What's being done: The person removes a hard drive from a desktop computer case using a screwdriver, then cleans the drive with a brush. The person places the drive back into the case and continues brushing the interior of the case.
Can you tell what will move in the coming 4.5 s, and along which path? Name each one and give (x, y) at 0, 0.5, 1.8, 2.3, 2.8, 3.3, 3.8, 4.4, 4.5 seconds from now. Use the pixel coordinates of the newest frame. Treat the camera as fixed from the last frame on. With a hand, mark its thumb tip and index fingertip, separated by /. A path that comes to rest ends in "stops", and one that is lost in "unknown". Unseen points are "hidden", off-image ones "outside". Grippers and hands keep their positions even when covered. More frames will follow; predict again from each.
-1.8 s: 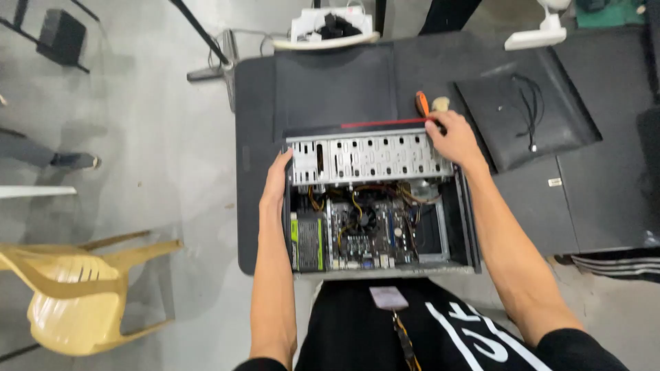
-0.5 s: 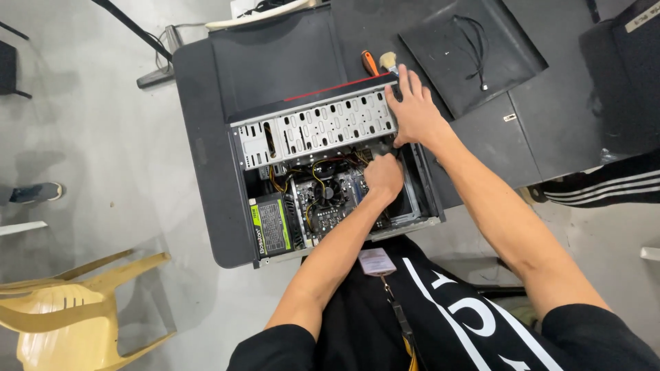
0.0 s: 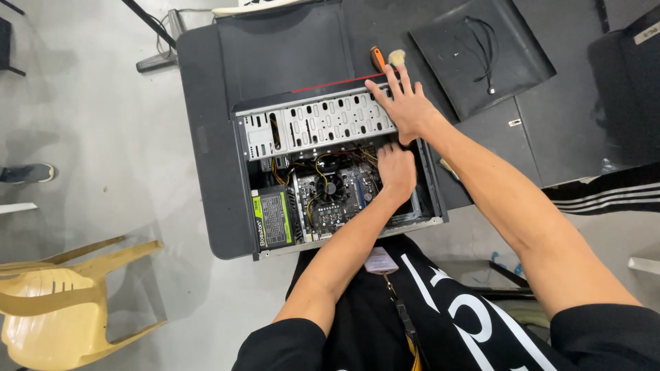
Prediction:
left hand: (404, 169)/(403, 164) (398, 166)/(404, 177) (401, 183)/(404, 189) (408, 149)/(381, 142) (408, 138)/(406, 147) (409, 146)/(404, 150) (400, 159)/(394, 150) (250, 127)/(232, 133) (251, 127)/(234, 134)
right hand: (404, 137)/(369, 81) (403, 142)/(368, 83) (405, 135)/(368, 79) (387, 96)/(380, 73) (383, 100)/(381, 72) (392, 95)/(382, 71) (466, 125)/(466, 117) (422, 111)/(416, 111) (420, 114)/(411, 113)

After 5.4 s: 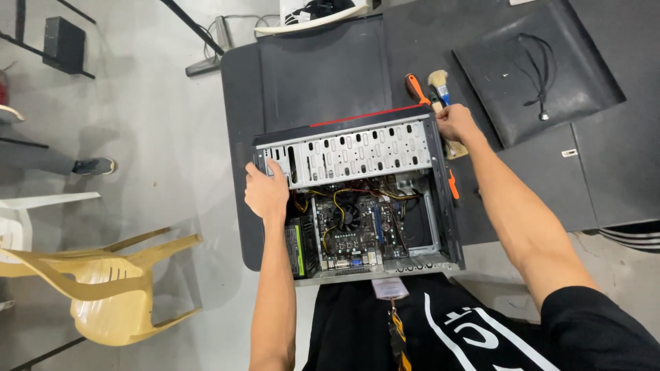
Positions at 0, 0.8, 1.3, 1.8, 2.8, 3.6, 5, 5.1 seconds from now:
screwdriver with orange-brown handle: (423, 100) (534, 140) (493, 160) (460, 178) stops
screwdriver with black and orange handle: (453, 183) (453, 183) (453, 183) (453, 177) (461, 164) (449, 146) (452, 155) (451, 155)
left hand: (268, 162)/(254, 168) (403, 174)/(407, 156) (383, 176)/(410, 158) (392, 187)/(409, 159) (432, 168)/(434, 162) (431, 162)/(440, 157) (464, 164)/(474, 155) (466, 162)/(472, 158)
right hand: (431, 120)/(434, 119) (512, 136)/(510, 133) (476, 167)/(483, 161) (447, 184)/(458, 177) (453, 132)/(478, 144) (447, 148)/(455, 137) (516, 158)/(491, 173) (503, 153)/(477, 172)

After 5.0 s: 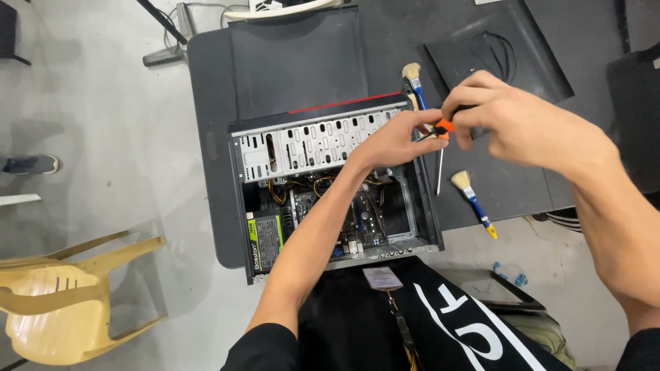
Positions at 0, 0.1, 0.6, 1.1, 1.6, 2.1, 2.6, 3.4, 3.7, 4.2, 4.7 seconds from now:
screwdriver with black and orange handle: (441, 128) (441, 128) (440, 134) (439, 133) (440, 125) (447, 123) (444, 127) (468, 127) (521, 122) (444, 203) (444, 215)
left hand: (449, 139)/(458, 132) (452, 138)/(456, 134) (447, 143)/(456, 94) (453, 141)/(471, 106) (442, 145)/(461, 111) (450, 137)/(440, 138) (400, 145)/(404, 138) (407, 148)/(401, 147) (356, 130)/(358, 125) (243, 101)/(242, 102) (209, 105)/(214, 107)
right hand: (499, 131)/(476, 147) (488, 126)/(464, 145) (488, 138)/(449, 143) (448, 137)/(435, 115) (478, 138)/(443, 114) (447, 136)/(448, 78) (455, 108)/(459, 91) (509, 130)/(484, 107) (561, 143)/(574, 123) (448, 218)/(459, 213) (451, 207)/(457, 202)

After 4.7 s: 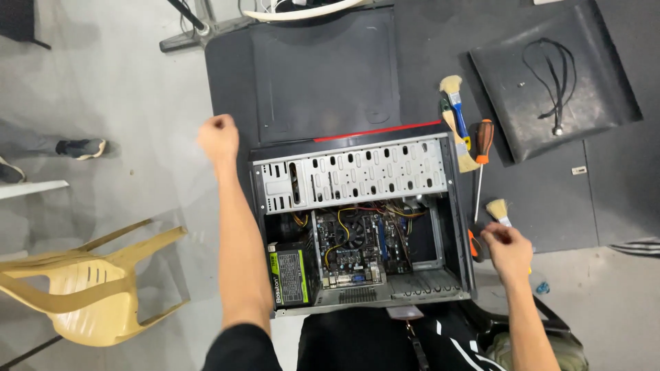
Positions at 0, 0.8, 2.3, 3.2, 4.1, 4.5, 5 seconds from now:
hard drive with teal circuit board: hidden hidden (410, 262) (379, 153) (384, 160) (390, 157) (395, 161)
wooden brush with green-tipped handle: (458, 141) (458, 141) (458, 141) (443, 117) (414, 190) (462, 167) (556, 175)
left hand: (225, 121)/(230, 122) (451, 190)/(433, 194) (401, 275)/(385, 281) (345, 145)/(362, 141) (347, 130)/(383, 145) (347, 126)/(383, 139) (351, 127)/(396, 139)
right hand: (480, 233)/(488, 228) (455, 224)/(462, 208) (436, 238)/(433, 219) (459, 139)/(463, 134) (399, 196)/(397, 197) (433, 158)/(437, 160) (526, 157)/(532, 156)

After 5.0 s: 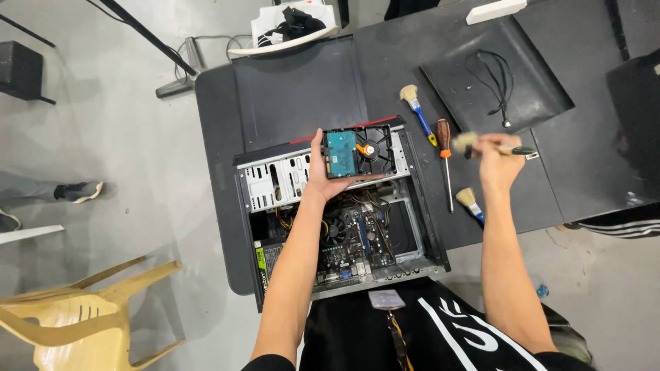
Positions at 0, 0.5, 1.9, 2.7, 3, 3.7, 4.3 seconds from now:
wooden brush with green-tipped handle: (493, 148) (451, 198) stops
blue brush with yellow tip: (475, 211) (475, 211) (374, 158) (382, 159) (401, 141) (414, 132) (382, 137)
right hand: (475, 143)/(480, 142) (484, 200)/(488, 186) (368, 163)/(378, 168) (368, 162)/(368, 168) (391, 140)/(383, 142) (398, 125)/(388, 131) (367, 141)/(365, 150)

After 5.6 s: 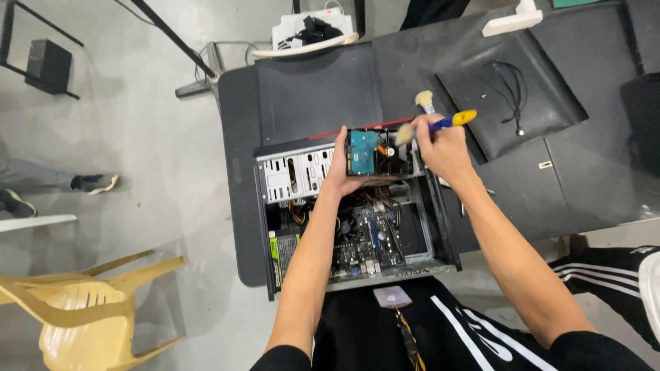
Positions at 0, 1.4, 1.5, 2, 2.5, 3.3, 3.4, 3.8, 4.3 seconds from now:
blue brush with yellow tip: (437, 125) (366, 101) (360, 108) (418, 122) (420, 127) (429, 151) (430, 142) (441, 130) (430, 141)
left hand: (345, 119)/(386, 133) (340, 128)/(374, 139) (340, 127)/(374, 138) (343, 124)/(378, 137) (344, 123)/(377, 136) stops
right hand: (420, 122)/(413, 131) (342, 113)/(364, 134) (341, 119)/(362, 139) (397, 123)/(404, 139) (407, 127)/(401, 131) (412, 150)/(400, 152) (411, 143)/(406, 141) (428, 125)/(423, 135) (419, 139)/(415, 154)

